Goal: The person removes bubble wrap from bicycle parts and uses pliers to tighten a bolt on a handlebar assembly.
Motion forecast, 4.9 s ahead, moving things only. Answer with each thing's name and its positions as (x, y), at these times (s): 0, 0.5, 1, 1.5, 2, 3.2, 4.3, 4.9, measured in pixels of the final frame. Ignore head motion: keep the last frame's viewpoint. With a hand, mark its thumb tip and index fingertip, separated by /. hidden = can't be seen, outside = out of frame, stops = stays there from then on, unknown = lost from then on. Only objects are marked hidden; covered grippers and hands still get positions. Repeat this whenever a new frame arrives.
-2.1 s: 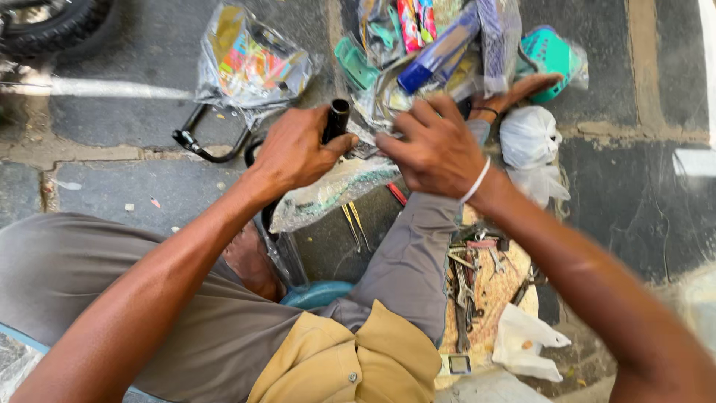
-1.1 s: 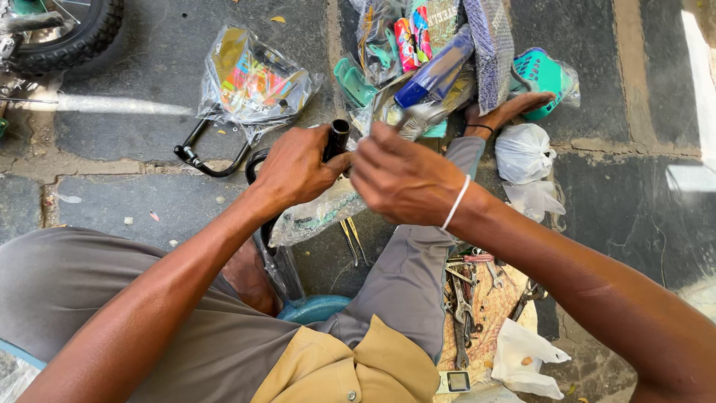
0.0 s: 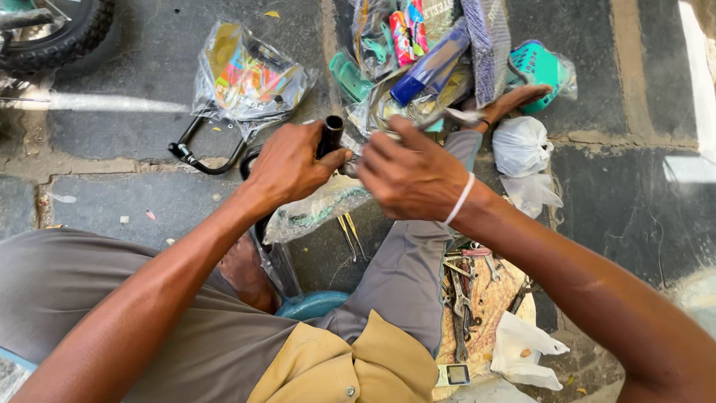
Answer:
bubble-wrapped bicycle seat with black post and backrest: (310, 208) (311, 205) (308, 209) (303, 205) (267, 136) (334, 236) (327, 252) (326, 249)
silver offset ring spanner: (416, 129) (429, 139) (379, 121) (430, 165) (445, 228) (386, 209) (411, 243) (410, 252)
left hand: (346, 154)/(322, 148) (347, 152)/(318, 147) (344, 152)/(322, 144) (326, 171)/(306, 140) (247, 119)/(253, 101) (343, 229)/(355, 214) (316, 243)/(329, 222) (304, 258)/(318, 233)
right hand: (373, 175)/(384, 169) (373, 184)/(386, 175) (373, 165)/(377, 155) (395, 177)/(400, 167) (455, 200)/(446, 197) (396, 193)/(382, 203) (407, 222)/(400, 234) (402, 238)/(399, 245)

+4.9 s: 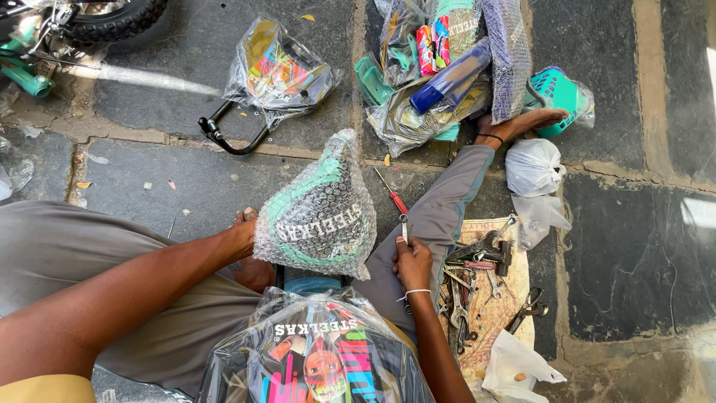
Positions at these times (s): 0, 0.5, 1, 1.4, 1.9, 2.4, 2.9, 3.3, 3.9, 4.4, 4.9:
bubble-wrapped bicycle seat with black post and backrest: (318, 218) (319, 217) (318, 212) (316, 208) (324, 215) (323, 135) (301, 164) (307, 177) stops
silver offset ring spanner: (406, 252) (407, 248) (406, 246) (405, 247) (407, 242) (495, 189) (436, 121) (386, 89) (391, 155) (407, 95) (376, 92)
left hand: (295, 221)/(313, 203) (291, 225)/(310, 205) (313, 208)/(329, 188) (331, 202)/(346, 182) (318, 163)/(334, 138) (306, 129)/(319, 82) (337, 119)/(304, 121) (341, 125)/(317, 123) (342, 122)/(324, 122) (347, 125)/(326, 124) (347, 122)/(330, 119)
right hand: (399, 237)/(396, 244) (400, 236)/(397, 243) (399, 237)/(395, 243) (399, 236)/(396, 243) (402, 237)/(399, 240) (497, 176)/(494, 171) (393, 141)/(393, 122) (349, 129)/(349, 117) (370, 158)/(380, 159) (371, 130)/(389, 114) (367, 130)/(388, 115)

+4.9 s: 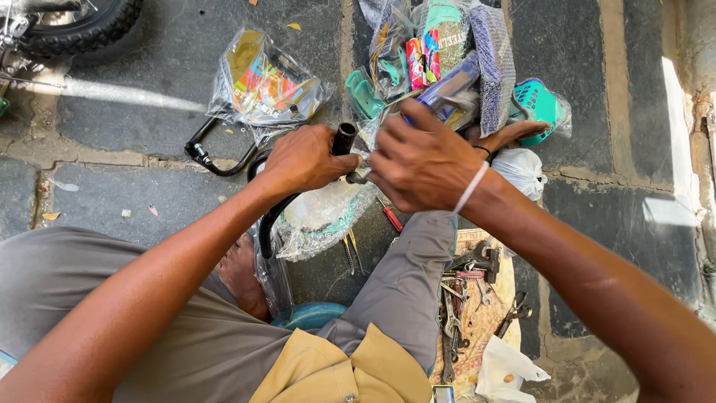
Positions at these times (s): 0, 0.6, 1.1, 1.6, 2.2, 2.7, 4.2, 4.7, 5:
bubble-wrapped bicycle seat with black post and backrest: (317, 215) (317, 220) (321, 223) (315, 222) (317, 222) (313, 220) (318, 228) (312, 230) (313, 223)
silver offset ring spanner: (392, 137) (429, 192) (379, 124) (371, 135) (421, 197) (382, 121) (371, 116) (355, 157) (391, 132)
left hand: (357, 161)/(335, 155) (358, 165)/(330, 165) (354, 170)/(336, 160) (350, 170)/(332, 164) (352, 166)/(325, 170) (352, 170)/(327, 159) (344, 177)/(328, 169) stops
right hand: (382, 174)/(405, 160) (390, 204)/(410, 196) (375, 172)/(391, 154) (372, 168)/(378, 153) (386, 203)/(406, 192) (366, 161)/(373, 146) (372, 174)/(378, 159) (366, 179)/(367, 157) (374, 171)/(391, 153)

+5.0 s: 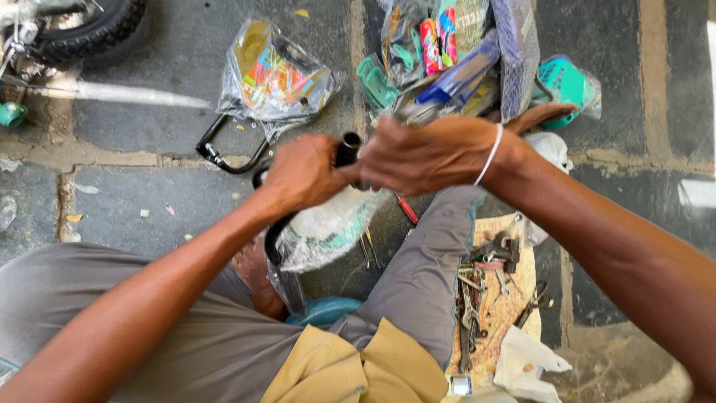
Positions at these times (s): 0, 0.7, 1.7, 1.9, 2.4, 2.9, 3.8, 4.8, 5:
silver offset ring spanner: (397, 129) (395, 115) (381, 130) (409, 138) (437, 196) (407, 142) (416, 140) (408, 139) (430, 149)
right hand: (380, 170)/(397, 151) (377, 170)/(393, 152) (372, 175)/(383, 156) (381, 173)/(403, 149) (399, 204)/(423, 192) (380, 174)/(402, 149) (383, 172)/(403, 151) (380, 166)/(393, 149) (386, 185)/(409, 156)

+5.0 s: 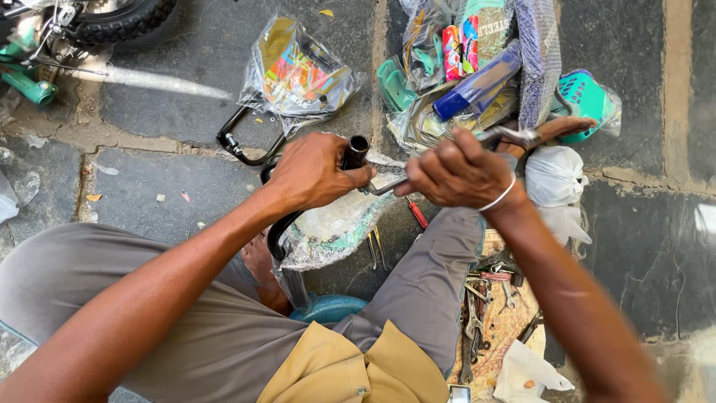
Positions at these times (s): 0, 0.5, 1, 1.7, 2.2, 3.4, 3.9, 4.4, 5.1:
silver offset ring spanner: (447, 159) (453, 196) (422, 137) (413, 197) (415, 144) (416, 151) (414, 202) (412, 137) (426, 193)
right hand: (400, 192)/(425, 165) (404, 220)/(432, 205) (391, 185)/(396, 170) (390, 205)/(406, 199) (386, 177)/(401, 159) (394, 174)/(401, 155) (386, 202)/(405, 195) (392, 182)/(412, 171) (389, 201)/(413, 188)

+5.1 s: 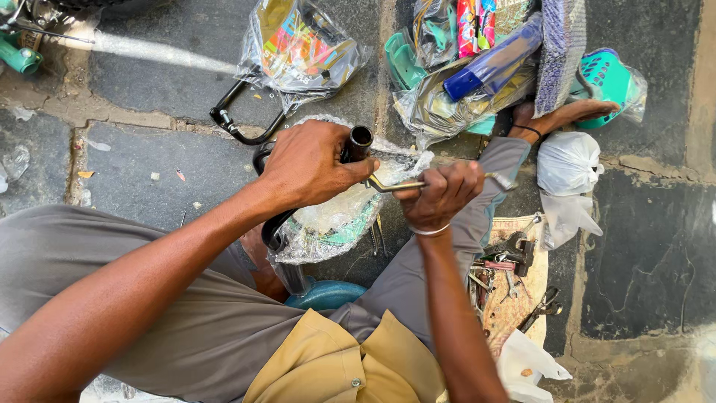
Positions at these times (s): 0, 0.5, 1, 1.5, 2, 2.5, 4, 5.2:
silver offset ring spanner: (436, 182) (468, 174) (426, 116) (427, 121) (417, 128) (402, 201) (429, 183) (451, 152)
right hand: (396, 189)/(423, 176) (413, 207)/(441, 193) (411, 193)/(414, 161) (409, 177)/(408, 159) (398, 168)/(405, 154) (390, 194)/(401, 191) (401, 186)/(421, 178) (399, 173)/(432, 149)

